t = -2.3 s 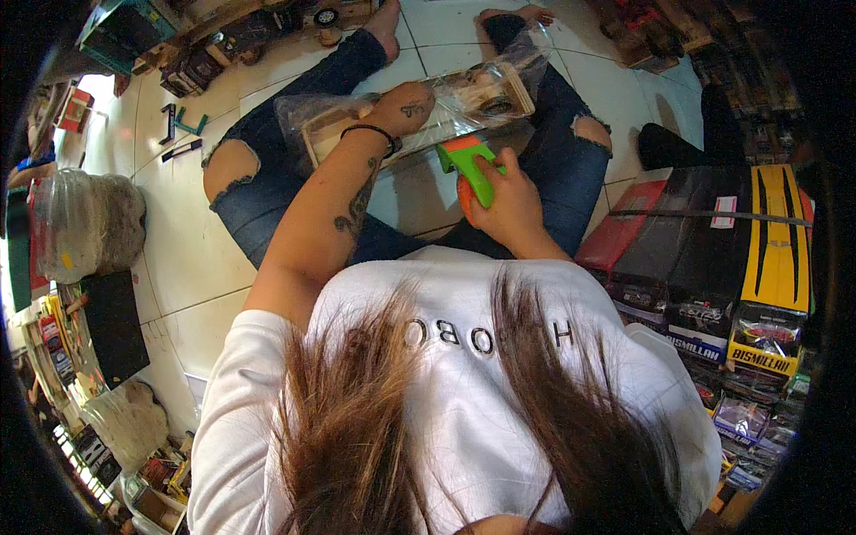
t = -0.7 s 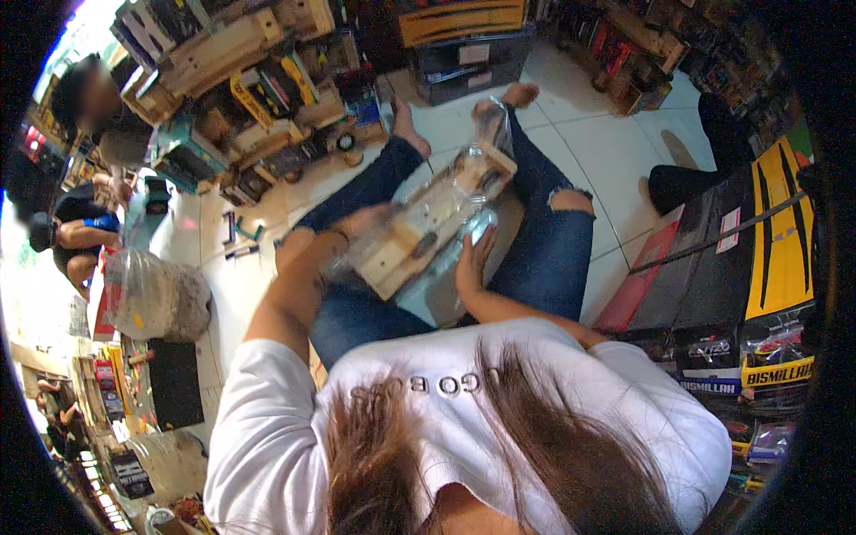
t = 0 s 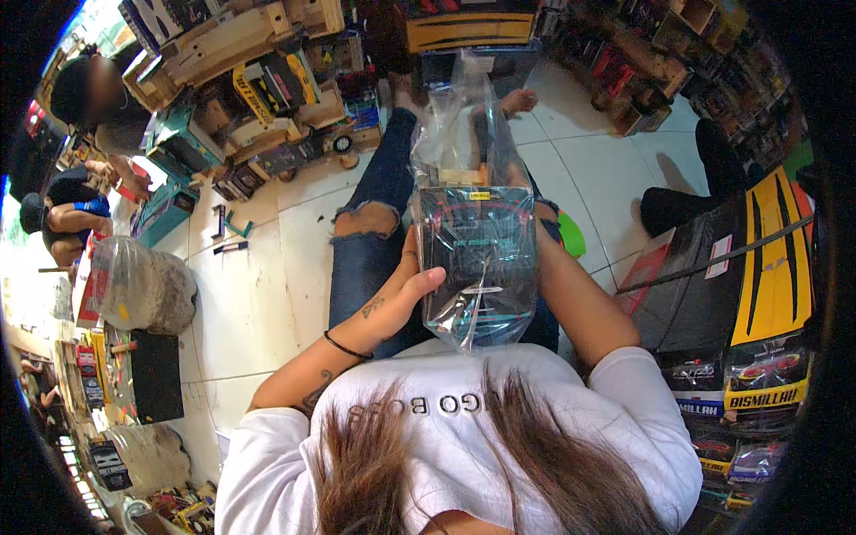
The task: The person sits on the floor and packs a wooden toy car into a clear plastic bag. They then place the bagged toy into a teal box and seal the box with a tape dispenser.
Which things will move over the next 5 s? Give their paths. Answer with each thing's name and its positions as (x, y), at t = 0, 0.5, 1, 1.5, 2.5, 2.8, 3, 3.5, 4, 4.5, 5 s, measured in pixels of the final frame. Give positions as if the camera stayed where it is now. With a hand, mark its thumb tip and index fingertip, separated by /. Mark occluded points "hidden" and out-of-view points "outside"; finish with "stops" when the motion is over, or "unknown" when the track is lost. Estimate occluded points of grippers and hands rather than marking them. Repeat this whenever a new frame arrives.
wooden toy truck in clear plastic bag: (477, 247) (468, 251) (470, 247) (470, 256) (468, 247) (469, 251) (459, 265) (445, 247) (442, 256) (466, 249) (457, 243)
left hand: (437, 269)/(421, 220) (414, 236)/(388, 191) (478, 104)/(463, 98) (449, 318)/(475, 258) (469, 142)/(463, 105) (503, 122)/(494, 109) (485, 215)/(498, 108) (461, 296)/(489, 258) (445, 291)/(405, 174) (491, 131)/(479, 123) (456, 365)/(505, 259)
right hand: (504, 151)/(473, 155) (458, 48)/(461, 40) (456, 163)/(447, 131) (441, 126)/(429, 138) (469, 184)/(462, 135) (448, 158)/(447, 140) (460, 143)/(448, 139) (467, 200)/(450, 178) (522, 170)/(532, 106) (454, 177)/(453, 148) (456, 150)/(443, 150)

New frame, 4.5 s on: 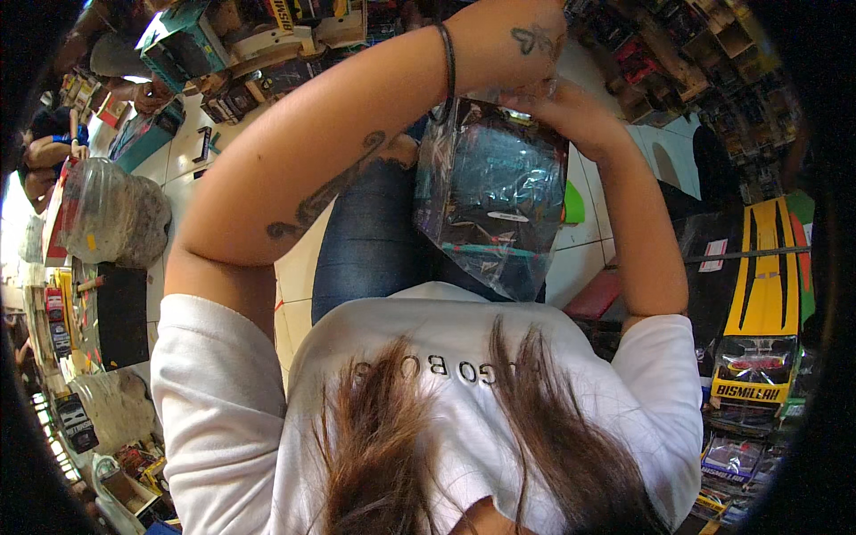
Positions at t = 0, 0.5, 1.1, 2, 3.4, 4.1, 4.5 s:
wooden toy truck in clear plastic bag: (495, 187) (496, 176) (492, 176) (506, 169) (503, 169) (516, 196) (492, 181)
green and orange tape dispenser: (572, 205) (572, 205) (575, 198) (576, 193) hidden (416, 127) (559, 122)
left hand: (544, 76)/(530, 66) (476, 309)/(553, 199) (494, 222)/(546, 166) (479, 218)/(509, 169) (481, 217)/(507, 160) (478, 222)/(512, 166) (478, 227)/(510, 176)
right hand: (501, 109)/(492, 85) (506, 84)/(486, 83) (521, 197)/(510, 150) (575, 195)/(585, 196) (539, 202)/(557, 181) (496, 123)/(459, 94) (621, 140)/(569, 104)

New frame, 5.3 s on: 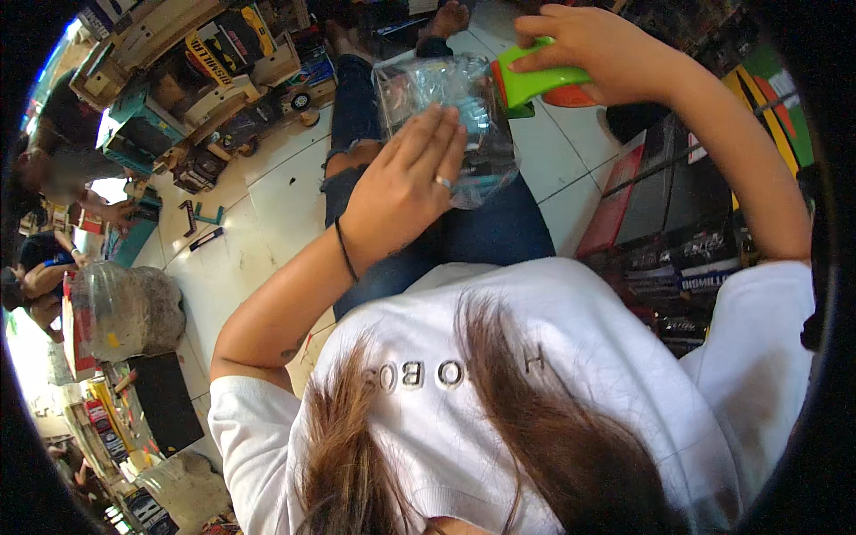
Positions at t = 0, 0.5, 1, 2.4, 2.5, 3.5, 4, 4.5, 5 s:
wooden toy truck in clear plastic bag: (452, 123) (474, 143) (456, 142) (447, 132) (444, 131) (395, 179) stops
green and orange tape dispenser: (546, 78) (551, 90) (568, 88) (543, 3) (525, 0) (219, 128) outside (468, 9) (525, 94)
left hand: (440, 178)/(459, 134) (454, 199)/(458, 76) (428, 213)/(429, 105) (491, 234)/(515, 169) (491, 234)/(515, 169) (330, 236)/(243, 246) (262, 194)/(270, 147) (215, 203)/(222, 167) (101, 100)/(143, 46)
right hand: (564, 98)/(531, 73) (565, 107)/(532, 80) (596, 101)/(566, 69) (627, 74)/(574, 36) (624, 74)/(569, 35) (182, 108)/(196, 106) outside outside (591, 94)/(509, 40)

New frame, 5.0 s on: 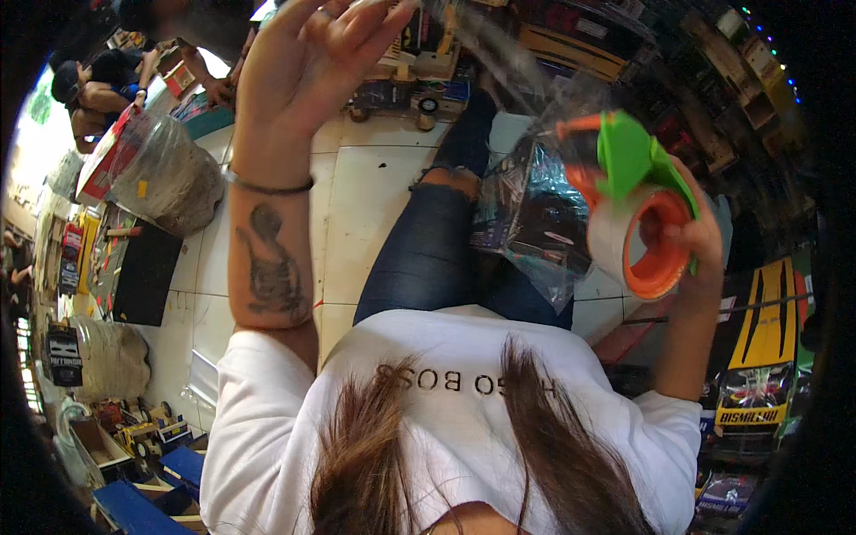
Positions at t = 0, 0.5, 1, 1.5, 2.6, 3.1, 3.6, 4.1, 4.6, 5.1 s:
green and orange tape dispenser: (631, 207) (592, 238) (540, 130) (587, 119) (624, 156) (621, 176) (611, 192) (591, 188) (616, 198) (618, 210)
left hand: outside (254, 65)/(299, 55) (524, 229)/(493, 93) (529, 222)/(522, 65) (527, 207)/(513, 91) (477, 49)/(502, 144) (502, 75)/(527, 131) outside outside outside
right hand: (674, 229)/(640, 164) (629, 241)/(587, 223) (558, 169)/(543, 130) (565, 178)/(571, 119) (596, 217)/(575, 163) (612, 226)/(581, 182) (609, 242)/(569, 179) (600, 239)/(565, 191) (614, 220)/(565, 181) (624, 234)/(568, 207)

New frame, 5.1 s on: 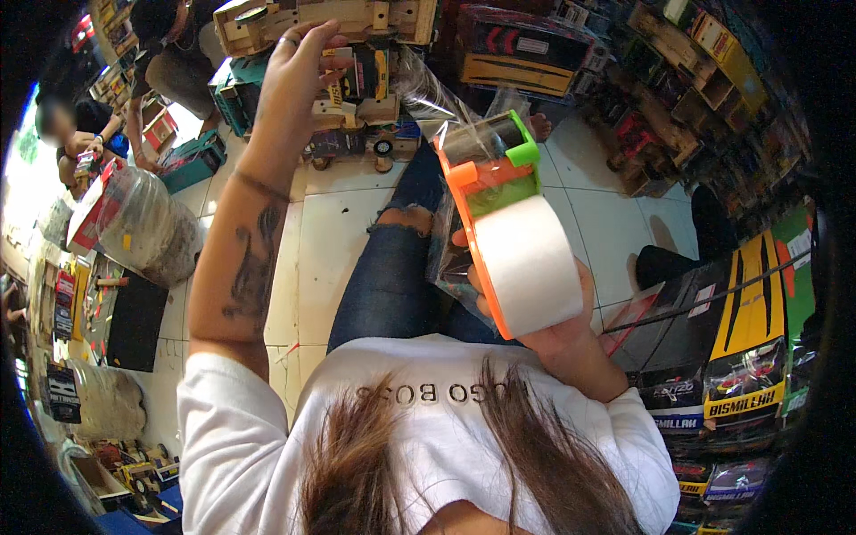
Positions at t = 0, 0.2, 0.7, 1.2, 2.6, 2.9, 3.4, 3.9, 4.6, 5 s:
wooden toy truck in clear plastic bag: (449, 254) (449, 254) (449, 254) (449, 254) (449, 254) (449, 254) (449, 254) (492, 227) (502, 234) (492, 235)
green and orange tape dispenser: (508, 227) (484, 237) (468, 251) (496, 186) (507, 194) (593, 237) (552, 250) stops
left hand: (332, 31)/(341, 30) (418, 111)/(433, 60) (413, 138)/(408, 136) (509, 264)/(473, 128) (463, 308)/(494, 173) (445, 258)/(446, 146) (471, 242)/(471, 163) (463, 208)/(457, 126) (483, 319)/(506, 211) (476, 306)/(509, 254)
right hand: (554, 247)/(489, 231) (527, 257)/(469, 242) (529, 255)/(468, 245) (522, 237)/(480, 200) (537, 246)/(501, 193) (594, 249)/(595, 247) (545, 229)/(560, 180) (512, 154)/(505, 112) (505, 206)/(475, 149) (499, 179)/(483, 174)

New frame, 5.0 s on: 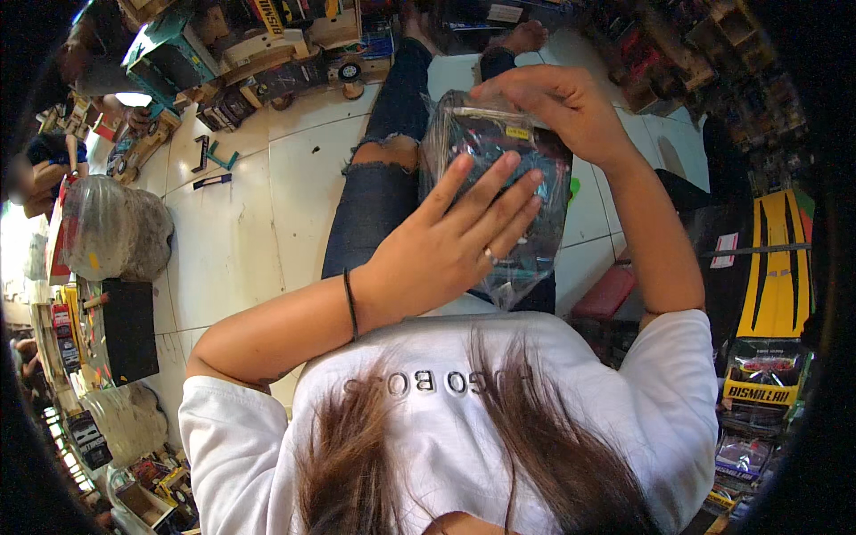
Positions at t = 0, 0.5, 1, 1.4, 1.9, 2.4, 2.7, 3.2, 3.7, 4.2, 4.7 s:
wooden toy truck in clear plastic bag: (506, 187) (497, 204) (495, 195) (515, 207) (492, 203) (502, 208) (480, 204) (497, 203) (492, 185) (492, 201) (508, 196)
left hand: (485, 269)/(525, 204) (484, 169)/(462, 79) (550, 81)/(534, 63) (490, 226)/(562, 126) (491, 232)/(543, 197) (495, 272)/(489, 136) (500, 119)/(471, 62) (580, 67)/(572, 51) (501, 255)/(556, 177) (500, 231)/(547, 170) (487, 223)/(525, 159)
right hand: (508, 105)/(483, 97) (547, 129)/(560, 55) (504, 118)/(488, 87) (517, 94)/(491, 97) (522, 137)/(503, 108) (585, 226)/(605, 150) (547, 170)/(546, 87) (526, 98)/(531, 72) (526, 75)/(500, 75) (519, 174)/(497, 133) (606, 203)/(604, 183)

